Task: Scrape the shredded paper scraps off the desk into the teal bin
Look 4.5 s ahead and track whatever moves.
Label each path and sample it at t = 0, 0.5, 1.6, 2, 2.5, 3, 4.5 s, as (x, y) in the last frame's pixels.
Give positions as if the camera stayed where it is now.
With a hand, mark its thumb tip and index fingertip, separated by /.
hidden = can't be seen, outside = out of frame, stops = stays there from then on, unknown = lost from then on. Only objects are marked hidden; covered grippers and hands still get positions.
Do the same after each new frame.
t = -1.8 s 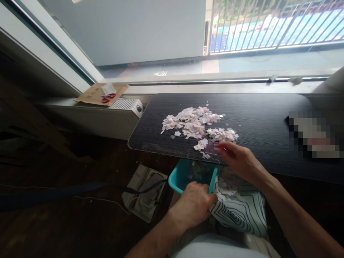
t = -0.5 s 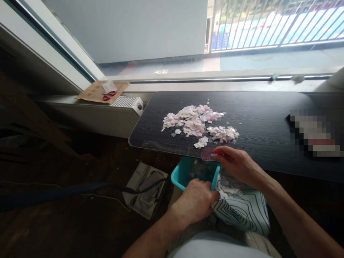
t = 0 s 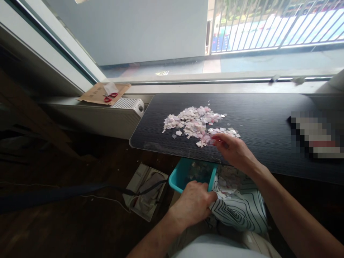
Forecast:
teal plastic bin: (192, 176) (192, 176) (187, 176) (186, 176) (191, 176) (193, 175) (185, 176)
container with black-and-white patterned cover: (239, 202) (239, 201) (231, 195) (231, 194) (238, 198) (240, 200) (228, 192)
translucent pink protractor scraper: (209, 140) (218, 140) (229, 141) (216, 145) (223, 147) (213, 154) (232, 147)
left hand: (210, 206)/(210, 203) (209, 205)/(210, 202) (203, 203)/(205, 199) (203, 203)/(204, 199) (208, 204)/(209, 200) (211, 206)/(212, 201) (202, 198)/(204, 198)
right hand: (217, 143)/(212, 139) (224, 142)/(220, 139) (233, 144)/(230, 141) (223, 147)/(218, 144) (230, 151)/(226, 148) (220, 155)/(217, 152) (239, 152)/(236, 147)

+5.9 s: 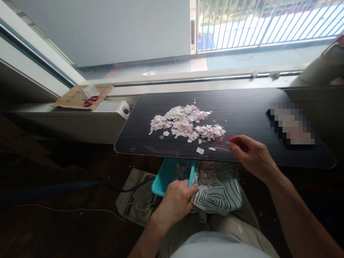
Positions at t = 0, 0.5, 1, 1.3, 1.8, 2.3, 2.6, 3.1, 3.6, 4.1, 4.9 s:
teal plastic bin: (174, 178) (173, 178) (168, 178) (169, 179) (169, 182) (170, 181) (170, 180) (170, 179) (170, 179) (170, 179) (174, 195)
container with black-and-white patterned cover: (217, 188) (216, 187) (211, 185) (211, 186) (212, 190) (212, 189) (213, 188) (213, 186) (214, 186) (212, 186) (224, 206)
translucent pink protractor scraper: (224, 143) (207, 147) (222, 153) (221, 156) (221, 154) (221, 153) (220, 153) (218, 154) (208, 144) (208, 147) (230, 164)
left hand: (192, 197)/(194, 197) (190, 197)/(194, 196) (184, 198)/(191, 195) (185, 200)/(192, 197) (186, 205)/(193, 202) (187, 203)/(193, 201) (187, 201)/(194, 198) (185, 198)/(193, 196) (184, 199)/(192, 196) (184, 199)/(192, 197) (193, 226)/(199, 223)
right hand: (232, 146)/(228, 142) (215, 149)/(212, 147) (229, 155)/(226, 153) (228, 158)/(225, 155) (230, 159)/(226, 155) (229, 155)/(227, 154) (228, 154)/(226, 154) (226, 155)/(226, 157) (215, 145)/(212, 144) (216, 150)/(213, 149) (239, 170)/(236, 168)

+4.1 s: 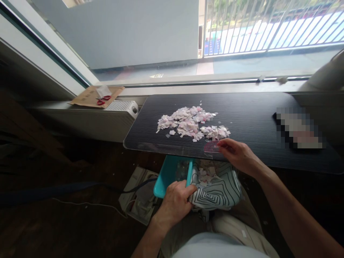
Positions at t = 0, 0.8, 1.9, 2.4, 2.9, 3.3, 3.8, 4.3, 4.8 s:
teal plastic bin: (174, 176) (178, 191) (182, 180) (182, 177) (183, 175) (184, 173) (193, 176) (196, 180) (197, 179)
container with black-and-white patterned cover: (216, 185) (227, 206) (224, 196) (224, 191) (224, 187) (224, 184) (235, 188) (239, 192) (242, 192)
translucent pink protractor scraper: (212, 147) (234, 165) (214, 172) (220, 158) (234, 126) (232, 129) (237, 129) (236, 132) (223, 138)
left hand: (188, 196)/(195, 194) (196, 223)/(201, 221) (204, 208)/(203, 197) unknown
right hand: (220, 150)/(217, 149) (243, 171)/(240, 169) (221, 175)/(218, 177) (229, 160)/(225, 161) (243, 129)/(239, 126) (239, 133)/(235, 129) (245, 133)/(240, 130) (243, 135)/(238, 131) (232, 141)/(229, 138)

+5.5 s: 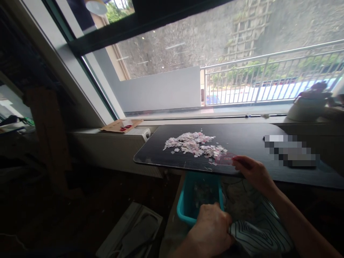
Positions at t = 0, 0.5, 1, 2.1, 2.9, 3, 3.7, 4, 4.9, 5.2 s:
container with black-and-white patterned cover: (253, 216) (253, 217) (256, 217) (254, 217) (249, 216) (249, 216) (249, 216) (249, 216) (247, 212) (247, 212)
translucent pink protractor scraper: (226, 160) (222, 162) (224, 168) (216, 166) (222, 154) (221, 157) (220, 155) (220, 157) (219, 155) (216, 161)
left hand: (234, 237)/(227, 230) (234, 237)/(226, 230) (235, 236)/(227, 229) (234, 237)/(228, 229) (227, 235)/(220, 227) (226, 235)/(220, 227) (228, 239)/(221, 228) (227, 238)/(220, 227) (226, 230)/(219, 223) (226, 229)/(219, 222)
right hand: (233, 164)/(232, 161) (230, 164)/(229, 161) (233, 168)/(232, 165) (224, 167)/(223, 165) (231, 158)/(229, 156) (230, 159)/(228, 157) (229, 159)/(227, 158) (230, 160)/(228, 158) (226, 160)/(224, 158) (223, 162)/(222, 160)

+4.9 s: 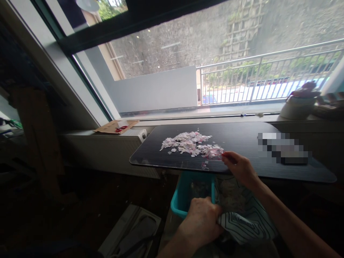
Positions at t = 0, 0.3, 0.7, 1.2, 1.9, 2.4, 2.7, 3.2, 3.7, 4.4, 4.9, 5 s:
teal plastic bin: (193, 193) (193, 193) (194, 193) (194, 193) (186, 192) (188, 194) (188, 194) (187, 193) (187, 194) (190, 191) stops
container with black-and-white patterned cover: (243, 209) (243, 209) (244, 209) (244, 210) (234, 207) (235, 209) (234, 210) (233, 209) (235, 208) stops
translucent pink protractor scraper: (216, 154) (212, 160) (210, 159) (208, 163) (215, 155) (221, 147) (218, 149) (222, 150) (220, 150) (224, 151) stops
left hand: (223, 228)/(217, 222) (223, 228)/(217, 221) (223, 228)/(216, 221) (222, 228)/(217, 221) (214, 220)/(208, 217) (215, 225)/(209, 221) (214, 222)/(209, 220) (215, 222)/(209, 220) (214, 223)/(210, 220) (220, 224)/(214, 219) stops
right hand: (222, 159)/(221, 157) (219, 162)/(218, 159) (217, 161)/(215, 159) (216, 163)/(214, 162) (222, 158)/(220, 156) (228, 149)/(226, 147) (225, 151)/(223, 149) (227, 151)/(224, 150) (228, 152)/(224, 148) (230, 152)/(228, 148) stops

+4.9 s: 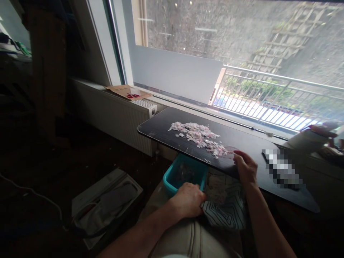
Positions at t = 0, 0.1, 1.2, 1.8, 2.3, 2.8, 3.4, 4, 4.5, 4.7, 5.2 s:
container with black-and-white patterned cover: (224, 201) (224, 202) (226, 202) (224, 205) (220, 204) (219, 207) (219, 206) (219, 202) stops
translucent pink protractor scraper: (230, 153) (230, 153) (220, 154) (213, 156) (213, 155) (209, 157) (214, 158) (230, 149) stops
left hand: (205, 209)/(200, 204) (206, 210)/(201, 205) (205, 211)/(200, 204) (204, 211)/(199, 206) (198, 209)/(197, 204) (199, 208)/(196, 204) (201, 207)/(196, 203) (201, 208)/(195, 204) (195, 207)/(193, 203) stops
right hand: (235, 155)/(234, 151) (235, 155)/(234, 151) (226, 156)/(225, 154) (220, 158)/(218, 156) (218, 160)/(216, 158) (216, 161)/(213, 159) (221, 162)/(217, 161) (234, 155)/(231, 152) (235, 155)/(233, 150) stops

